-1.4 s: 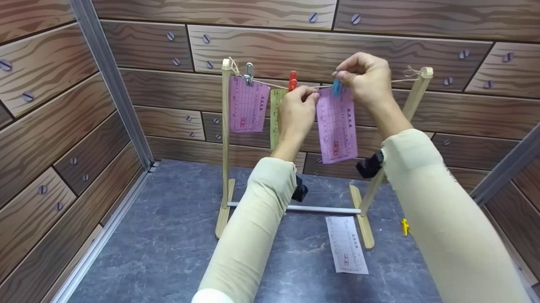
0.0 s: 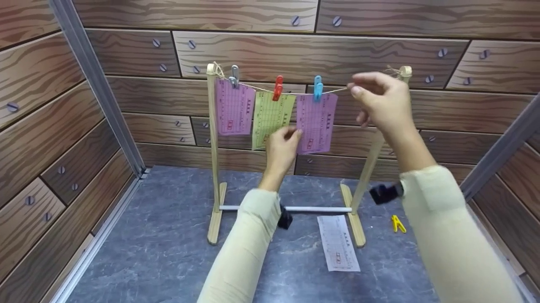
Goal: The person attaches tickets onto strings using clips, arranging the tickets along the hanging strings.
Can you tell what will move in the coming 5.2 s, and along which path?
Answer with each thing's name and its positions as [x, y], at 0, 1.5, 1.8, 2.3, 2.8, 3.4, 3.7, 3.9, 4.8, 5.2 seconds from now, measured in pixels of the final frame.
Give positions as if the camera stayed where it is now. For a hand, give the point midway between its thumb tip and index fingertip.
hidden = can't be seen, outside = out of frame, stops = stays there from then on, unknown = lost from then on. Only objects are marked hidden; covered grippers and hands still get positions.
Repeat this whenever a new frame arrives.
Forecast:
white paper ticket: [337, 242] [341, 243] [342, 244] [338, 243] [332, 247] [330, 250] [329, 250] [328, 251] [328, 245] [325, 238]
yellow clip: [397, 224] [399, 224] [399, 224] [398, 227] [398, 226] [402, 228] [403, 233] [405, 231] [410, 194] [408, 186]
left hand: [307, 135] [327, 225] [327, 226] [323, 221] [323, 220] [321, 222] [320, 221] [321, 221] [319, 216] [318, 209]
right hand: [356, 92] [403, 229] [403, 233] [404, 234] [404, 235] [410, 236] [415, 233] [416, 226] [418, 192] [417, 183]

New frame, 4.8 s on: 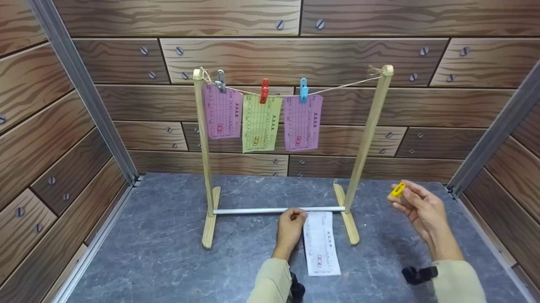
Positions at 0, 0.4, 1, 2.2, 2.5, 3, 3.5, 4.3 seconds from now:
white paper ticket: [321, 243] [317, 237] [323, 212] [330, 173] [337, 163] [344, 141] [350, 128] [349, 122]
yellow clip: [397, 190] [394, 182] [392, 169] [380, 130] [375, 114] [367, 85] [360, 78] [351, 84]
left hand: [312, 216] [311, 209] [316, 184] [322, 144] [329, 135] [335, 116] [340, 103] [338, 95]
right hand: [406, 187] [404, 179] [401, 166] [384, 129] [380, 114] [373, 84] [367, 70] [355, 78]

